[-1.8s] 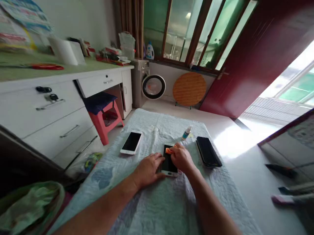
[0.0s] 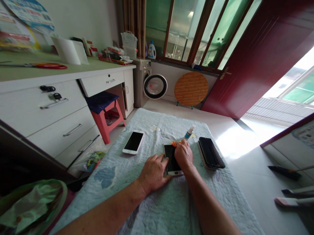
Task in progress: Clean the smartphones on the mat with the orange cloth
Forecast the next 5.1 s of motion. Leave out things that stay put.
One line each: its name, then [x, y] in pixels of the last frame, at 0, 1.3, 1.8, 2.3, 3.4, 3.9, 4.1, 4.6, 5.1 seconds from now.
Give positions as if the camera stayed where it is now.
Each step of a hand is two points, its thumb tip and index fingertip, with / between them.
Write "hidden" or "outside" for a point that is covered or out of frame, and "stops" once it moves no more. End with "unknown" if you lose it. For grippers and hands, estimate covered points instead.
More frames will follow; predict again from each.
orange cloth: [175, 144] [178, 150] [178, 159] [175, 146] [171, 144] [168, 146] [175, 145] [168, 145] [164, 161]
left hand: [172, 176]/[170, 163] [170, 176]/[169, 161] [167, 175]/[167, 158] [166, 175]/[168, 158] [166, 175]/[168, 159] [168, 174]/[170, 160] [167, 175]/[169, 161] [168, 176]/[170, 163] [169, 176]/[167, 148]
right hand: [177, 146]/[174, 146] [182, 149]/[179, 153] [183, 160]/[180, 163] [179, 148]/[174, 149] [175, 145]/[171, 146] [171, 147]/[167, 148] [178, 146]/[174, 148] [172, 147]/[166, 147] [168, 160]/[162, 163]

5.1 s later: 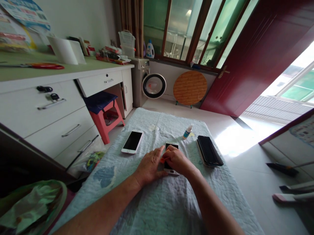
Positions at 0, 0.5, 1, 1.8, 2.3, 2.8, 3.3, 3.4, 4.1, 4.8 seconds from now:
orange cloth: [163, 160] [166, 167] [173, 150] [177, 153] [173, 158] [170, 164] [164, 174] [166, 175] [167, 171] [176, 169]
left hand: [168, 174]/[166, 147] [170, 173]/[169, 151] [169, 174]/[169, 152] [168, 173]/[168, 158] [170, 175]/[169, 158] [163, 162]/[169, 158] [162, 163]/[168, 158] [163, 164]/[169, 158] [166, 166]/[169, 158] [165, 168]/[169, 158]
right hand: [166, 159]/[161, 162] [170, 165]/[165, 168] [177, 152]/[173, 154] [180, 153]/[178, 155] [177, 158]/[175, 161] [174, 162]/[170, 166] [167, 173]/[163, 176] [170, 174]/[165, 177] [169, 170]/[168, 174] [181, 168]/[178, 170]

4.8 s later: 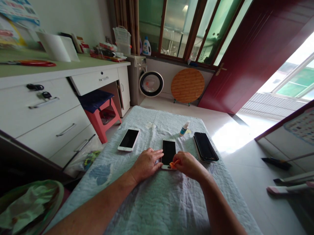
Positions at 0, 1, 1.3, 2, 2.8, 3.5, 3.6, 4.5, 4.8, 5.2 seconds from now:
orange cloth: [173, 165] [175, 168] [174, 167] [175, 168] [170, 169] [171, 170] [172, 170] [164, 170] [172, 171] [178, 168]
right hand: [178, 164]/[174, 166] [177, 168]/[176, 168] [176, 167]/[175, 168] [176, 169]/[176, 170] [171, 168]/[173, 169] [172, 169]/[174, 171] [173, 169]/[174, 171] [166, 168]/[168, 171] [173, 169]/[174, 171] [180, 166]/[181, 170]

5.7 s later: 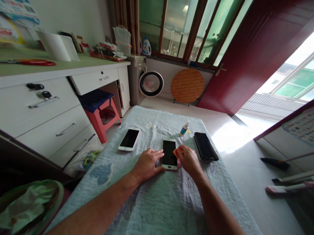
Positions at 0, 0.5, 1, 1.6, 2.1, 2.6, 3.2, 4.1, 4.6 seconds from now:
orange cloth: [176, 153] [176, 155] [179, 155] [176, 143] [181, 157] [177, 141] [178, 149] [179, 154] [179, 156]
right hand: [178, 150]/[177, 154] [178, 156]/[179, 163] [179, 150]/[179, 157] [177, 137]/[175, 142] [177, 154]/[177, 158] [178, 139]/[176, 140] [177, 149]/[177, 152] [179, 155]/[179, 159] [179, 157]/[180, 162]

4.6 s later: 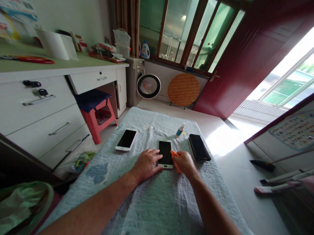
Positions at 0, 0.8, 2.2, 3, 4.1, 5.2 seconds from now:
orange cloth: [175, 156] [174, 152] [158, 169] [166, 159] [161, 147] [163, 138]
left hand: [162, 168]/[163, 157] [162, 168]/[163, 157] [159, 161]/[163, 158] [164, 167]/[163, 157] [163, 168]/[164, 156] [164, 170]/[163, 157]
right hand: [174, 157]/[175, 162] [174, 153]/[175, 158] [159, 169]/[157, 170] [173, 163]/[168, 164] [165, 148]/[158, 147] [164, 138]/[162, 141]

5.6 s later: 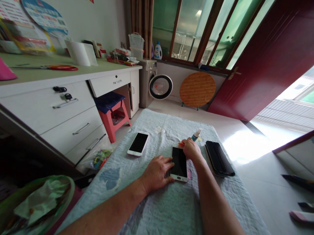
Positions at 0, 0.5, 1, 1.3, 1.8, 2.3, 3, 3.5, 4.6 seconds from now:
orange cloth: [181, 144] [174, 144] [183, 144] [180, 144] [175, 144] [185, 142] [171, 154] [172, 145] [170, 169]
left hand: [178, 182]/[176, 166] [179, 182]/[177, 165] [178, 182]/[176, 165] [178, 182]/[176, 165] [178, 181]/[176, 165] [177, 182]/[176, 165] [176, 181]/[177, 168] [179, 181]/[178, 168] [177, 180]/[172, 150]
right hand: [184, 145]/[182, 147] [175, 144]/[172, 145] [186, 146]/[183, 148] [183, 145]/[181, 147] [178, 145]/[174, 145] [185, 142]/[185, 146] [173, 153]/[169, 156] [173, 146]/[169, 148] [170, 172]/[169, 172]

